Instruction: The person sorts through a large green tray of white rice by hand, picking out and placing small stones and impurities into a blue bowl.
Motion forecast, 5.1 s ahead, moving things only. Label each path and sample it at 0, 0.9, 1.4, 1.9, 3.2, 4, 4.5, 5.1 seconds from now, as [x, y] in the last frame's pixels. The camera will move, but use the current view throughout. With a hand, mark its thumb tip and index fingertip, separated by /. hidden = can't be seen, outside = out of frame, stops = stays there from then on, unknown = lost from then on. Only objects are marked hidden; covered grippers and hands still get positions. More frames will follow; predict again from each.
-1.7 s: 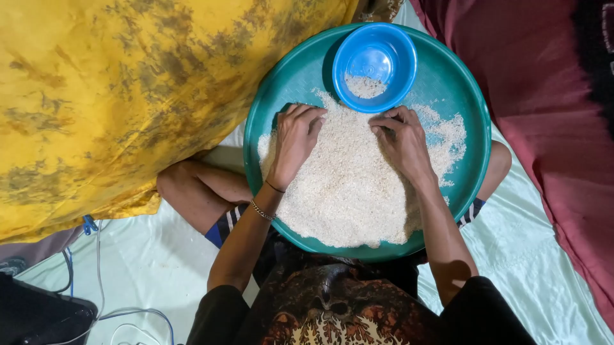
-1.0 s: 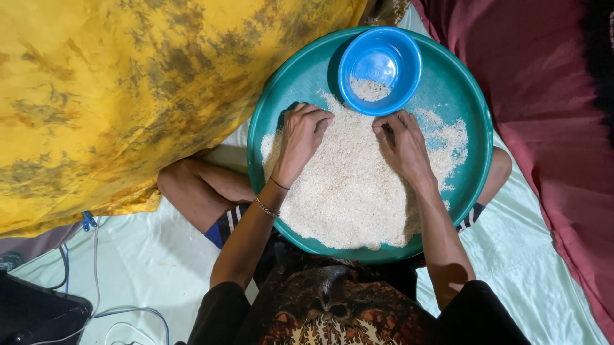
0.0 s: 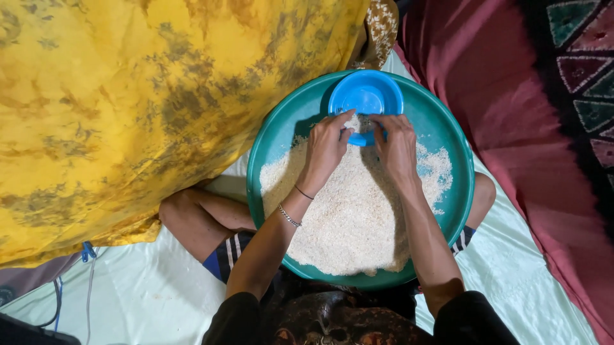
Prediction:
left hand: [351, 129]/[355, 114] [282, 181]/[281, 177] [279, 170]/[282, 165] [289, 160]/[304, 147] [317, 200]/[319, 196] [326, 213]/[324, 212] [324, 173]/[321, 169] [359, 127]/[364, 110]
right hand: [377, 126]/[370, 120] [318, 185]/[311, 182] [334, 174]/[335, 170] [336, 173]/[337, 170] [360, 179]/[361, 176] [362, 180]/[363, 177] [369, 160]/[370, 158] [387, 123]/[381, 115]

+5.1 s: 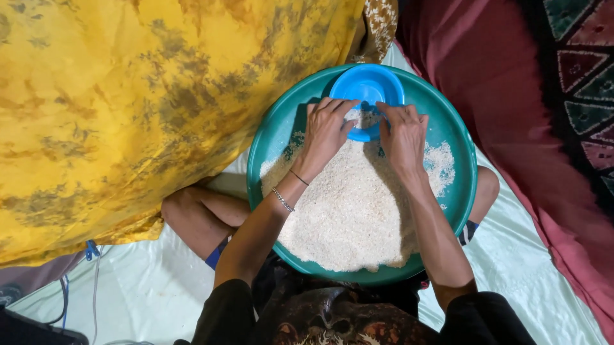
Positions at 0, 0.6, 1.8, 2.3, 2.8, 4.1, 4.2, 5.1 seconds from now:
left hand: [354, 120]/[359, 102] [275, 174]/[280, 173] [272, 178]/[276, 172] [275, 176]/[279, 172] [273, 177]/[276, 175] [349, 115]/[357, 100] [354, 117]/[361, 96] [307, 161]/[315, 148]
right hand: [383, 115]/[376, 107] [314, 201]/[307, 196] [314, 180]/[314, 177] [318, 179]/[320, 176] [318, 178]/[320, 175] [375, 115]/[374, 112] [383, 115]/[377, 107] [374, 165]/[368, 160]

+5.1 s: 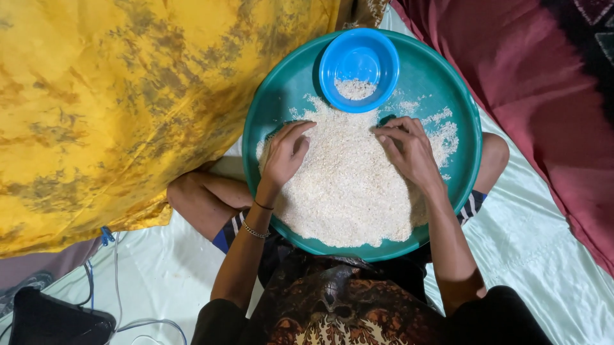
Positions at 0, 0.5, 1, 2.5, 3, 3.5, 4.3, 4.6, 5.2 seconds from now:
left hand: [307, 139]/[316, 124] [305, 140]/[315, 128] [306, 141]/[315, 128] [331, 181]/[329, 176] [323, 172]/[322, 170] [295, 155]/[293, 152] [348, 93]/[348, 92] [362, 88]/[362, 61] [333, 122]/[332, 109]
right hand: [380, 139]/[374, 135] [372, 134]/[369, 130] [374, 94]/[370, 92] [374, 143]/[353, 133] [365, 148]/[348, 139] [322, 182]/[324, 177] [371, 95]/[373, 93] [386, 87]/[379, 82] [372, 128]/[373, 110]

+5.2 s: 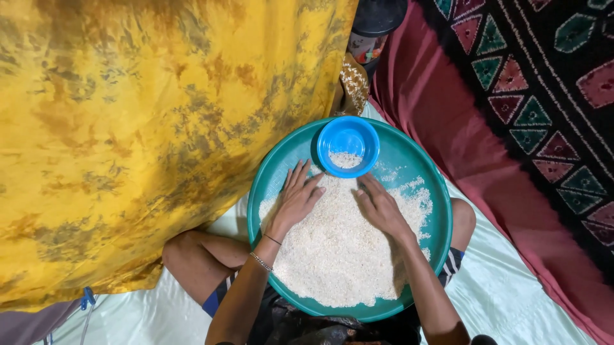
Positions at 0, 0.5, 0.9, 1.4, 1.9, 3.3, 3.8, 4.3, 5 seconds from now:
pile of white rice: [341, 240] [338, 244] [339, 234] [335, 234] [333, 228] stops
left hand: [324, 186]/[322, 175] [329, 198]/[330, 190] [324, 231]/[327, 220] [306, 232]/[309, 213] [300, 228]/[302, 226] [304, 241]/[303, 234] [302, 234]/[303, 229] [305, 225]/[307, 222] [329, 169]/[331, 165]
right hand: [357, 190]/[357, 176] [349, 202]/[339, 196] [343, 233]/[338, 220] [357, 235]/[352, 217] [348, 231]/[345, 224] [333, 223]/[333, 222] [338, 233]/[347, 231] [339, 224]/[348, 223] [361, 153]/[357, 144]

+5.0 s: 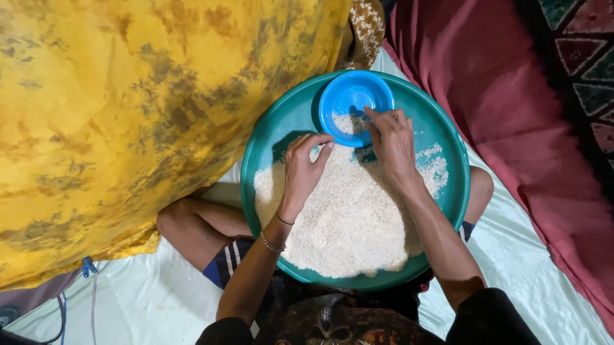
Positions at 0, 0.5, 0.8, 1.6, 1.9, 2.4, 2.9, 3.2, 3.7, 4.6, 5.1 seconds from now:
left hand: [332, 143]/[334, 139] [355, 173]/[360, 167] [372, 190]/[376, 185] [374, 201]/[378, 195] [378, 210]/[380, 205] [377, 206]/[375, 205] [377, 191]/[378, 192] [373, 189]/[374, 189] [346, 147]/[346, 144] [303, 182]/[306, 170] [296, 187]/[291, 171]
right hand: [370, 123]/[365, 112] [405, 182]/[404, 176] [406, 218]/[404, 212] [396, 216]/[399, 215] [400, 211]/[402, 213] [403, 216]/[403, 216] [403, 216]/[403, 219] [401, 210]/[399, 208] [368, 151]/[371, 146] [403, 173]/[406, 155] [375, 188]/[369, 172]

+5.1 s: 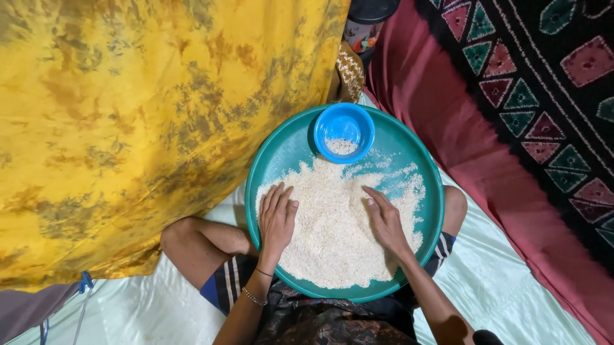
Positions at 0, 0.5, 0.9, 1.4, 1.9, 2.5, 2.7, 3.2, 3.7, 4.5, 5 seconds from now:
pile of white rice: [336, 225] [335, 223] [335, 219] [335, 216] [330, 215] stops
left hand: [297, 201]/[292, 187] [278, 203]/[286, 185] [293, 205]/[295, 188] [287, 197]/[282, 177] [286, 194]/[282, 180] [288, 196]/[288, 183] [289, 196]/[288, 184] [290, 196]/[290, 186] [297, 202]/[299, 197] [308, 207]/[309, 203] [343, 233]/[342, 228]
right hand: [369, 198]/[363, 187] [332, 194]/[328, 183] [315, 201]/[310, 189] [395, 203]/[397, 189] [371, 203]/[365, 186] [353, 206]/[346, 189] [345, 215]/[343, 192] [373, 198]/[362, 185] [351, 213]/[348, 209] [352, 214]/[351, 212] [373, 198]/[373, 195]

